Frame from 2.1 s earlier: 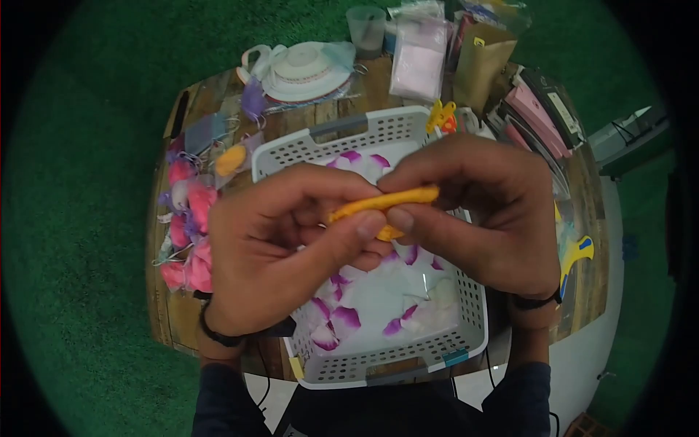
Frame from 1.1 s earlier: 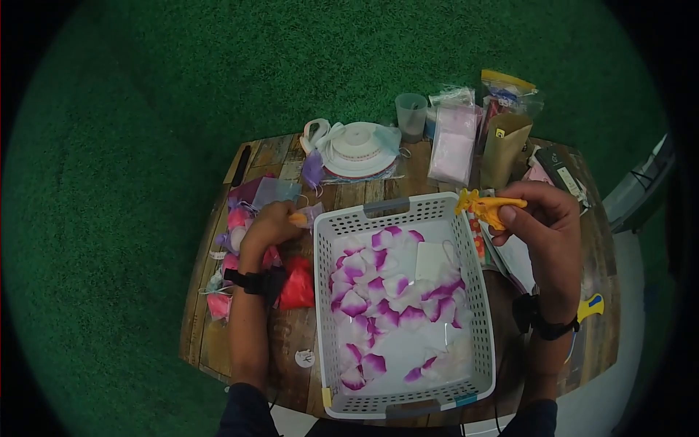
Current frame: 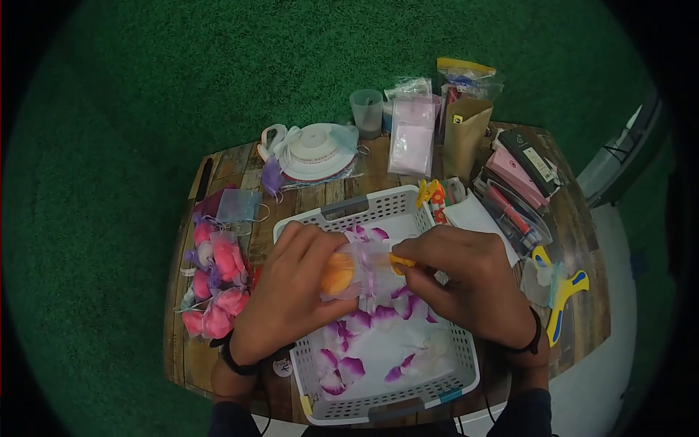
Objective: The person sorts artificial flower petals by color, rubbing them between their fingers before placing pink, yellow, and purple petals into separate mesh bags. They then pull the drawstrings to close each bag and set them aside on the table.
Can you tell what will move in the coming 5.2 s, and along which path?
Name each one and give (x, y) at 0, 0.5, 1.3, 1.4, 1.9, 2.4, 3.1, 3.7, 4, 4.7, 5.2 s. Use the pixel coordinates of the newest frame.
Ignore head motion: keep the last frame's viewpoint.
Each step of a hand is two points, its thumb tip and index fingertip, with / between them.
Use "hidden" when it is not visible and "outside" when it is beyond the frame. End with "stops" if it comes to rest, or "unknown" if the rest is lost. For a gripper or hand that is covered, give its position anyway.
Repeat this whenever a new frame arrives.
bunch of yellow petals: (400, 262) (389, 277) (376, 317) (377, 321) (392, 274) (384, 287) (387, 290) (379, 309) (381, 303) (383, 297) (395, 321)
lavender mesh drawstring bag: (355, 272) (357, 287) (364, 317) (364, 321) (373, 284) (358, 288) (362, 292) (375, 307) (374, 299) (374, 295) (392, 319)
left hand: (345, 298)/(343, 242) (358, 315)/(352, 265) (359, 340)/(363, 296) (359, 342)/(363, 298) (345, 303)/(332, 224) (329, 289)/(333, 245) (338, 303)/(326, 246) (363, 340)/(355, 265) (365, 335)/(352, 258) (367, 330)/(355, 257) (375, 346)/(376, 275)
right hand: (421, 272)/(404, 255) (401, 290)/(395, 271) (390, 305)/(377, 293) (386, 320)/(372, 307) (433, 287)/(419, 262) (426, 300)/(412, 273) (415, 302)/(412, 274) (399, 319)/(393, 284) (412, 317)/(398, 283) (410, 318)/(393, 278) (397, 321)/(398, 218)

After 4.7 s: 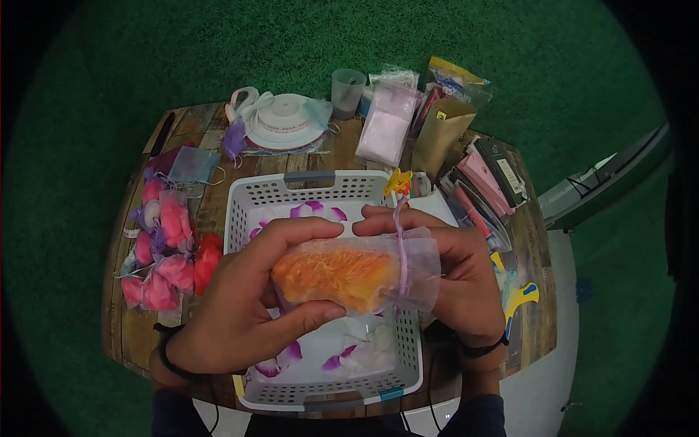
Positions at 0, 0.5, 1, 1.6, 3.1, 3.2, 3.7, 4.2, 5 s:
bunch of yellow petals: (360, 279) (368, 306) (362, 298) (356, 316) (341, 301) (341, 298) (338, 295) (342, 297) (354, 303)
lavender mesh drawstring bag: (356, 274) (370, 304) (366, 301) (363, 320) (355, 311) (354, 309) (353, 304) (349, 300) (375, 302)
left hand: (339, 314)/(333, 229) (345, 333)/(351, 253) (340, 337)/(348, 253) (346, 357)/(350, 277) (346, 340)/(341, 266) (343, 333)/(341, 265) (346, 330)/(340, 261) (338, 322)/(331, 257) (336, 336)/(334, 279)
right hand: (389, 304)/(372, 259) (381, 305)/(390, 192) (365, 311)/(347, 241) (390, 334)/(386, 282) (357, 328)/(363, 270) (358, 328)/(363, 266) (364, 318)/(367, 273) (382, 304)/(377, 266) (450, 236)/(431, 242)

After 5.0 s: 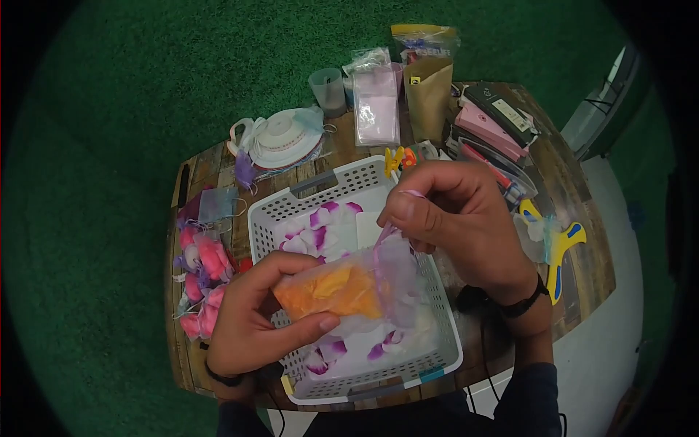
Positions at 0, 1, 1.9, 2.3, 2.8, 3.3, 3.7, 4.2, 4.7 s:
lavender mesh drawstring bag: (349, 288) (372, 291) (333, 226) (364, 159) (440, 254) (419, 178) (439, 156) (413, 121) (430, 355)
left hand: (331, 325)/(322, 274) (372, 237)/(382, 264) (315, 195)/(333, 207) (331, 151)/(358, 144) (424, 226)/(431, 219) (423, 164)/(417, 167) (429, 138)/(421, 140) (403, 100)/(404, 110) (298, 412)/(309, 389)
right hand: (395, 208)/(388, 218) (401, 160)/(388, 176) (420, 148)/(415, 180) (431, 145)/(431, 180) (446, 146)/(448, 174) (449, 151)/(449, 153) (486, 100)/(477, 93) (463, 106)/(445, 95) (435, 321)/(398, 319)

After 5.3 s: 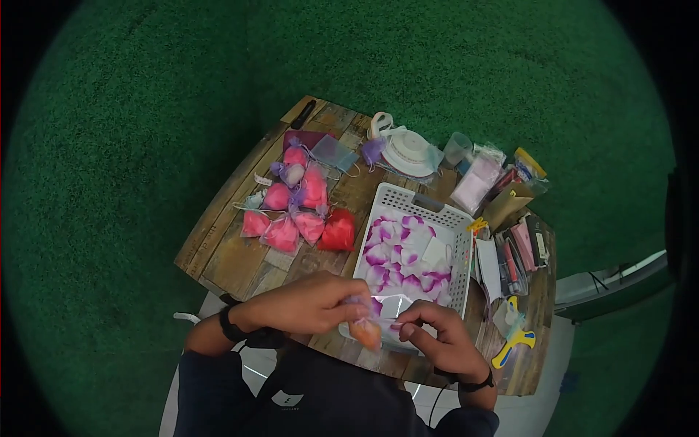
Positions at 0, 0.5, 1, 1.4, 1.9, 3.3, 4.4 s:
lavender mesh drawstring bag: (366, 329) (301, 261) (306, 256) stops
bunch of purple and white petals: hidden (384, 280) (384, 280) (384, 280) (384, 280) (394, 299) (499, 227)
white plastic basket: (410, 268) (410, 268) (410, 268) (410, 268) (412, 283) stops
left hand: (363, 318)/(362, 312) (305, 246)/(297, 244) (375, 271)/(380, 249) (375, 306)/(381, 288) (384, 298)/(393, 285) (386, 305)/(396, 295) (495, 232)/(494, 214)
right hand: (404, 331)/(396, 322) (438, 341)/(434, 330) (453, 354)/(455, 346) (445, 353)/(448, 343) (455, 348)/(452, 335) (539, 274)/(530, 265) (508, 245)/(502, 242)

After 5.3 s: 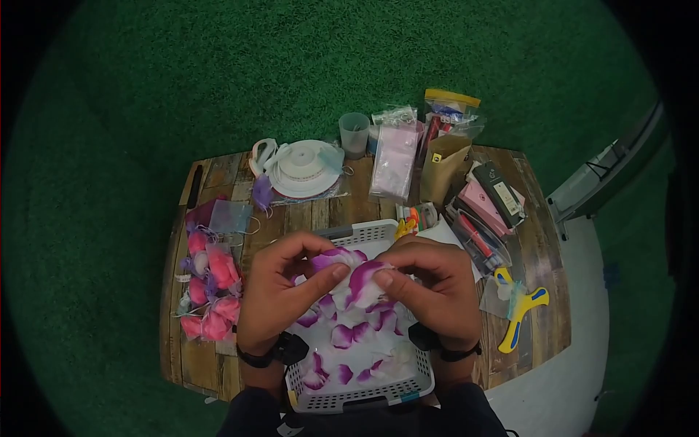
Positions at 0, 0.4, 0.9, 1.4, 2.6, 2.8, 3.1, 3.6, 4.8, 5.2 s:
bunch of purple and white petals: (352, 273) (348, 273) (354, 268) (354, 262) (349, 258) (329, 259) (342, 283) (351, 298) (356, 280) (349, 271)
left hand: (344, 271)/(337, 256) (347, 272)/(350, 257) (345, 271)/(347, 260) (347, 273)/(346, 245) (346, 273)/(335, 259) (347, 261)/(334, 251) (348, 272)/(340, 251) (361, 280)/(360, 262) (372, 307)/(374, 265) (361, 284)/(366, 255)
right hand: (381, 277)/(376, 260) (362, 281)/(360, 245) (366, 273)/(363, 245) (373, 265)/(363, 253) (376, 259)/(364, 252) (408, 248)/(394, 250) (358, 293)/(351, 270) (373, 303)/(362, 261) (367, 288)/(364, 240) (374, 278)/(379, 259)

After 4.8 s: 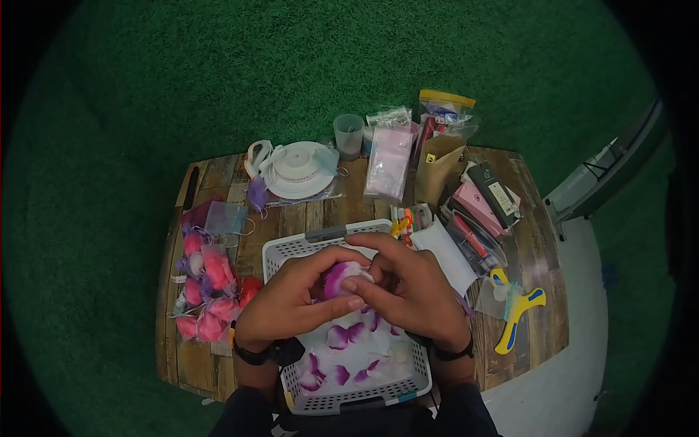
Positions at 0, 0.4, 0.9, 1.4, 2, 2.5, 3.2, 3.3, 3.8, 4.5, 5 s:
bunch of purple and white petals: (345, 280) (338, 270) (336, 271) (337, 264) (348, 266) (435, 238) (526, 267) (531, 261) (474, 263) (366, 294) (361, 341)
purple and white petal: hidden hidden hidden hidden (356, 306) (356, 306) (386, 315) (386, 310) (345, 314) (367, 339) (347, 344)
left hand: (362, 307)/(364, 265) (351, 284)/(357, 255) (344, 273)/(356, 256) (345, 268)/(349, 254) (342, 266)/(339, 250) (345, 300)/(346, 287) (393, 330)/(389, 310) (389, 325)/(390, 307) (359, 328)/(363, 313) (376, 361)/(366, 344) (384, 354)/(347, 320)
right hand: (358, 288)/(354, 240) (364, 278)/(369, 259) (360, 284)/(368, 255) (359, 274)/(358, 259) (364, 274)/(363, 257) (462, 254)/(465, 238) (531, 272)/(525, 264) (537, 266)/(530, 255) (488, 266)/(486, 252) (389, 298)/(382, 287) (384, 342)/(376, 324)

